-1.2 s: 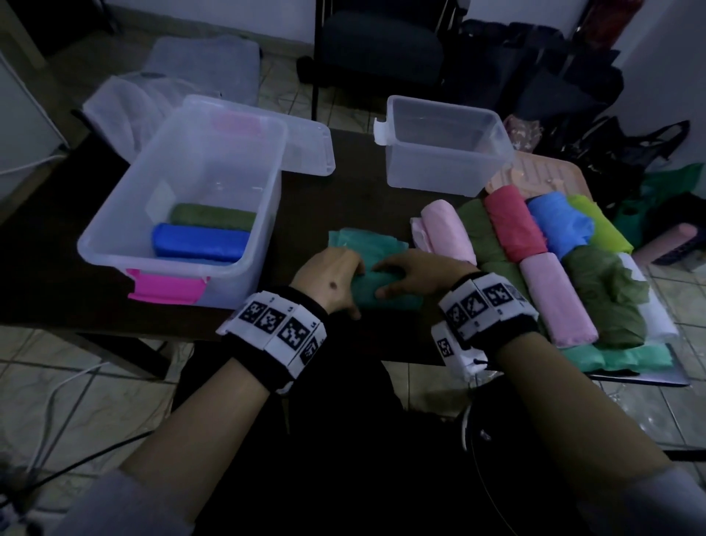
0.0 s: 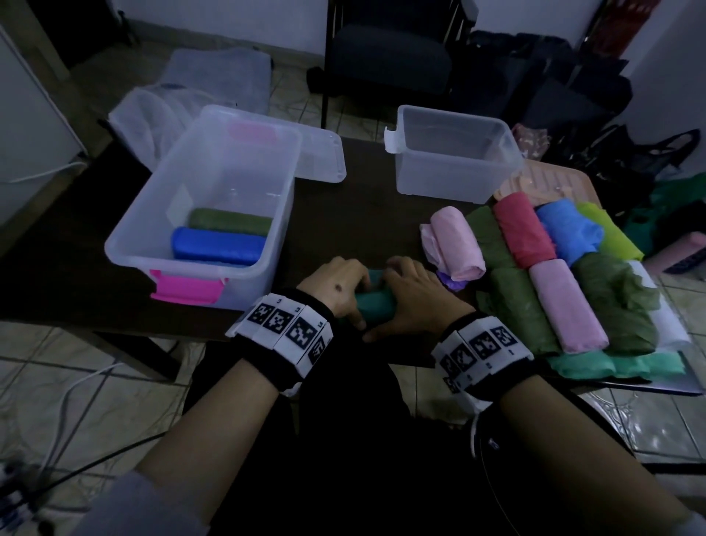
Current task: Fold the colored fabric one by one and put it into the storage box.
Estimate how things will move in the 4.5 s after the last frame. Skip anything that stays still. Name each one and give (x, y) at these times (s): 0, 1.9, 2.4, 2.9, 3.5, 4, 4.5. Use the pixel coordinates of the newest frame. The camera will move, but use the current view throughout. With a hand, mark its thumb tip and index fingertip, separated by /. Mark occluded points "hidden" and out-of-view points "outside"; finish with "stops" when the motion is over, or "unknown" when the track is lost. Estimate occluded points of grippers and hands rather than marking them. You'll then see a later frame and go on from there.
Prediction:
clear storage box with pink latches: (212, 208) (214, 205) (213, 210) (209, 212) (223, 205) (231, 207) (231, 207)
teal fabric: (375, 298) (266, 127) (218, 167) (235, 177) (247, 204) stops
left hand: (362, 328)/(368, 286) (153, 174)/(145, 168) (124, 187)/(145, 174) (133, 186)/(149, 164) (162, 173)/(167, 172) (256, 140)/(235, 116) (394, 319)/(377, 280)
right hand: (368, 338)/(372, 276) (251, 158)/(282, 112) (210, 186)/(240, 155) (224, 179)/(234, 159) (277, 195)/(264, 186) (372, 216)/(365, 202) (435, 253)/(457, 228)

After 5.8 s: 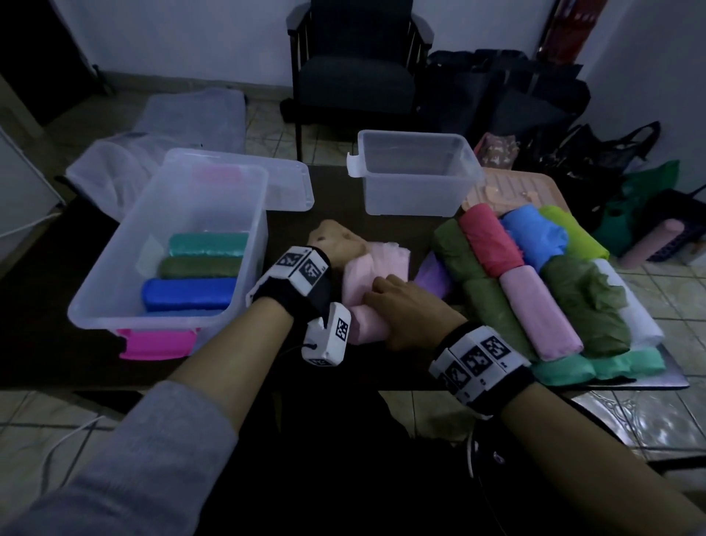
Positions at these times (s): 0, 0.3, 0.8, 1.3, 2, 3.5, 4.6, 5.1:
clear storage box with pink latches: (182, 252) (182, 252) (182, 252) (182, 252) (182, 252) (182, 252) (182, 252) (201, 252)
pale pink fabric: (373, 287) (364, 285) (357, 300) (357, 305) (354, 297) (354, 303) (349, 304) (344, 301)
left hand: (365, 250)/(363, 245) (353, 238)/(351, 239) (356, 289)/(362, 269) (349, 296)/(364, 269) (344, 299)/(351, 300) (349, 300)/(352, 290) (329, 243)/(332, 244) (152, 235)/(135, 205)
right hand: (375, 334)/(358, 300) (363, 347)/(345, 310) (360, 347)/(350, 314) (355, 364)/(352, 324) (352, 334)/(353, 302) (361, 326)/(354, 299) (355, 317)/(354, 289) (348, 313)/(351, 285)

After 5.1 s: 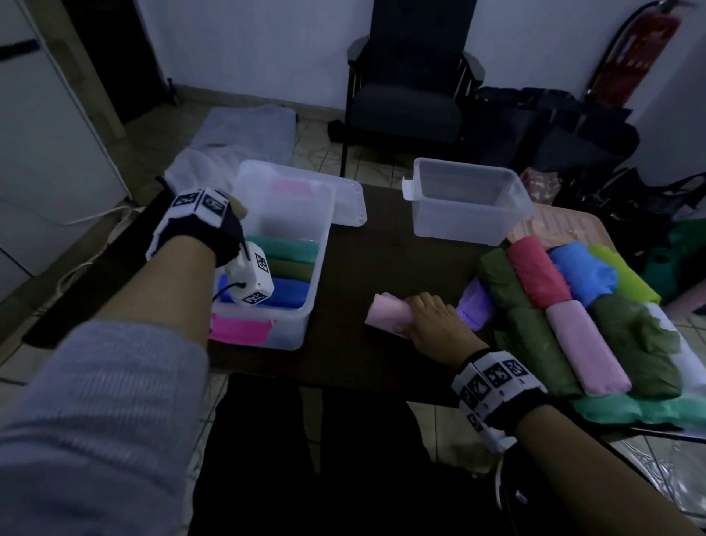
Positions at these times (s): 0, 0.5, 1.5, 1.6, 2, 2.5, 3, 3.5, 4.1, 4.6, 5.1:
clear storage box with pink latches: (276, 254) (263, 252) (232, 260) (231, 261) (230, 257) (260, 252) (278, 252) (299, 257) stops
pale pink fabric: (390, 314) (321, 158) (245, 194) (247, 195) (268, 197) (296, 229) stops
olive green fabric: (538, 348) (538, 348) (538, 348) (538, 348) (538, 348) (538, 348) (538, 348) (538, 348) (517, 322) (484, 351) (431, 319)
left hand: (234, 234)/(221, 207) (212, 215)/(200, 214) (181, 227)/(189, 219) (179, 229)/(189, 220) (181, 226)/(189, 215) (216, 211)/(218, 210) (249, 226)/(227, 207) (365, 162)/(359, 159) (390, 348)/(363, 317) stops
right hand: (397, 326)/(400, 300) (319, 187)/(339, 160) (263, 201)/(249, 184) (270, 200)/(251, 184) (271, 215)/(265, 203) (315, 242)/(318, 226) (325, 233)/(328, 236) (486, 299)/(497, 285) (506, 329)/(530, 322) (470, 335)/(498, 329) (447, 285)/(452, 297)

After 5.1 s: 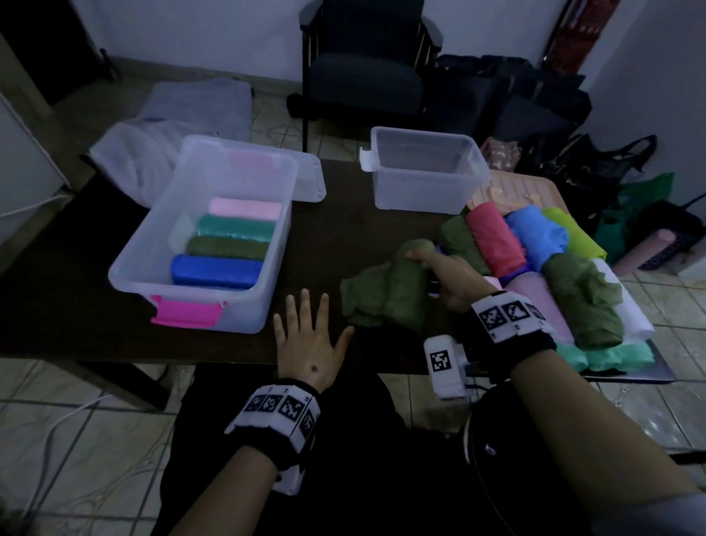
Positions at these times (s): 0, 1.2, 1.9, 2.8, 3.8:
olive green fabric: (392, 290) (366, 249) (377, 276) (377, 273) (364, 278)
left hand: (348, 324)/(324, 293) (351, 264)/(343, 276) (368, 268)/(361, 273) (377, 268)/(379, 254) (377, 274)/(374, 250)
right hand: (406, 255)/(413, 266) (375, 243)/(375, 244) (385, 337)/(367, 295) (376, 338)/(373, 296) (365, 346)/(362, 308)

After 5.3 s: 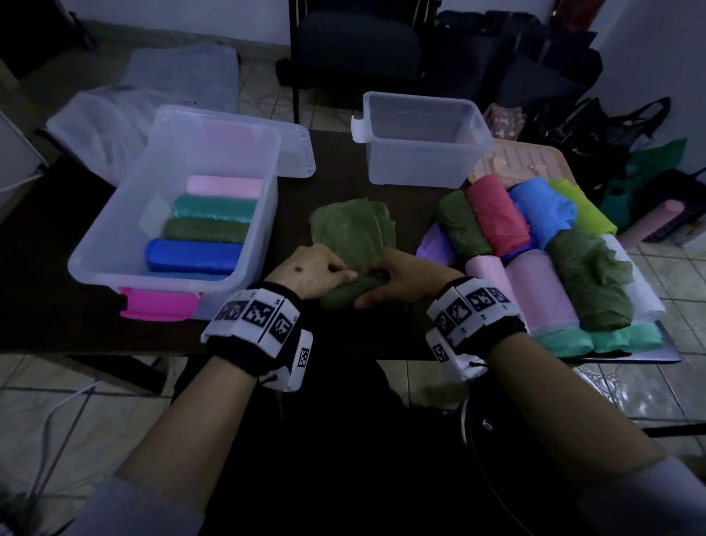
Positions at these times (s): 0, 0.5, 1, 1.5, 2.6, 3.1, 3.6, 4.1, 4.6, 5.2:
olive green fabric: (353, 249) (354, 246) (356, 258) (354, 269) (354, 272) (364, 284) (352, 277) (339, 272) (218, 160) (150, 277)
left hand: (357, 273)/(352, 277) (351, 253)/(337, 273) (341, 327)/(355, 279) (342, 327)/(353, 291) (345, 294)/(348, 265) (334, 304)/(342, 261) (329, 293)/(343, 261) (324, 198)/(302, 151) (92, 221)/(109, 244) (52, 259)/(94, 265)
right hand: (355, 304)/(363, 290) (369, 318)/(368, 275) (360, 303)/(362, 277) (360, 330)/(359, 290) (355, 297)/(351, 271) (355, 276)/(358, 262) (346, 311)/(356, 268) (336, 299)/(360, 266) (206, 200)/(243, 164) (132, 310)/(175, 263)

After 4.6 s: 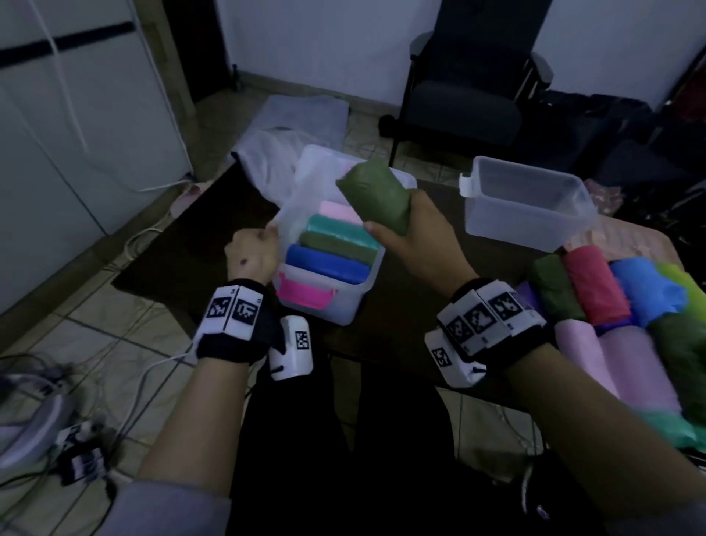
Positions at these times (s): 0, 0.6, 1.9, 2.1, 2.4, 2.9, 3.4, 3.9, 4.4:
olive green fabric: (376, 196) (297, 272) (292, 274) (318, 267) stops
lilac-pink fabric: (616, 365) (616, 365) (616, 365) (616, 365) (616, 365) (616, 365) (639, 366) (547, 347) (449, 323)
left hand: (273, 223)/(271, 242) (248, 244)/(264, 254) (252, 238)/(268, 254) (254, 234)/(268, 245) (263, 220)/(276, 238) (268, 221)/(267, 231) (461, 324)/(451, 290) (433, 356)/(418, 320) (441, 305)/(414, 294)
right hand: (364, 223)/(391, 201) (284, 294)/(312, 266) (283, 280)/(292, 252) (346, 225)/(348, 187) (382, 238)/(371, 236) (383, 228)/(371, 234) (565, 326)/(593, 318) (488, 353)/(520, 333) (448, 372)/(439, 332)

